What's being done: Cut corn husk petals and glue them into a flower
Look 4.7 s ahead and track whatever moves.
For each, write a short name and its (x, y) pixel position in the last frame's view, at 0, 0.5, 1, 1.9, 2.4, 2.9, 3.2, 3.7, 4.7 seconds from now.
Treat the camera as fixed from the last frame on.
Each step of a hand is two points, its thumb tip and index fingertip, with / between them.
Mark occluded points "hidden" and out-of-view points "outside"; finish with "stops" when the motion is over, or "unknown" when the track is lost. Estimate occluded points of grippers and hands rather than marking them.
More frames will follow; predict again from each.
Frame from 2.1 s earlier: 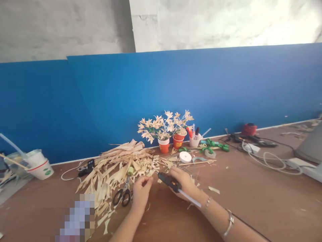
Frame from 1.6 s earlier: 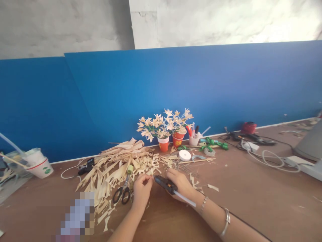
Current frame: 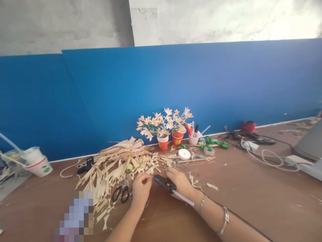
black hot glue gun: (165, 184) (165, 183) (165, 184) (165, 184) (166, 182) (165, 184) (165, 184) (166, 183) (199, 156)
right hand: (169, 185)/(168, 184) (171, 186)/(169, 184) (170, 185)/(168, 183) (170, 186)/(168, 183) (171, 185)/(169, 183) (171, 187)/(168, 184) (171, 187)/(168, 183) (172, 186)/(168, 183) (202, 163)/(200, 157)

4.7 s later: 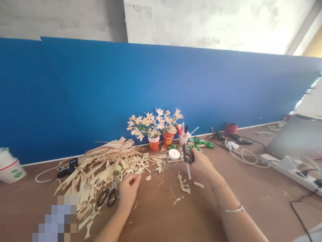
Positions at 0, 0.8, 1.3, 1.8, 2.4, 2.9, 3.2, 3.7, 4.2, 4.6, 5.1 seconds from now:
black hot glue gun: (188, 155) (195, 163) stops
right hand: (190, 162)/(189, 156) (152, 174)/(153, 174) (149, 173)/(148, 174) (149, 175)/(146, 177) (147, 176)/(145, 177) (146, 175)/(145, 177) (147, 175)/(146, 177) (147, 174)/(146, 176) (146, 176)/(145, 174) (147, 172)/(148, 176) (147, 174)/(148, 179)

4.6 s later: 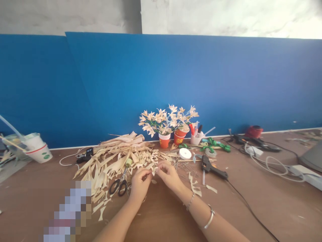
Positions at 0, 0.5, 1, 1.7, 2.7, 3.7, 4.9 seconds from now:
small corn husk flower piece: (153, 171) (154, 173) (154, 174) (154, 174) (155, 176) (156, 178) (153, 173)
left hand: (151, 173)/(153, 175) (151, 175)/(154, 172) (152, 175)/(154, 177) (152, 175)/(153, 180) (154, 178)/(155, 182) (155, 178)/(154, 184) (155, 176)/(152, 181)
right hand: (156, 168)/(158, 173) (157, 171)/(157, 176) (156, 172)/(159, 177) (155, 171)/(158, 178) (159, 177)/(155, 176) (157, 175)/(157, 174) (156, 175)/(158, 178)

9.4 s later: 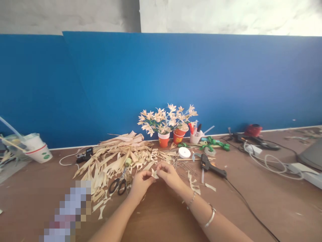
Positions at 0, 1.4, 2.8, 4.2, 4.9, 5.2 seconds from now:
small corn husk flower piece: (154, 173) (151, 172) (151, 171) (149, 168) stops
left hand: (156, 177)/(155, 179) (151, 174)/(151, 179) (149, 175)/(150, 179) (148, 172)/(148, 175) (154, 172)/(153, 171) (151, 171)/(150, 171)
right hand: (158, 172)/(159, 174) (156, 175)/(155, 174) (154, 174)/(152, 175) (153, 171)/(155, 176) stops

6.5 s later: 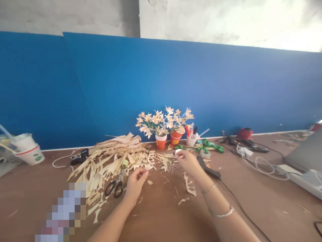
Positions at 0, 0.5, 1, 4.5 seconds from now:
black hot glue gun: (206, 168) (204, 160) (205, 154) (157, 180)
right hand: (177, 158)/(175, 157) (207, 167)/(206, 161) (197, 158)/(200, 161) (159, 181)/(158, 180)

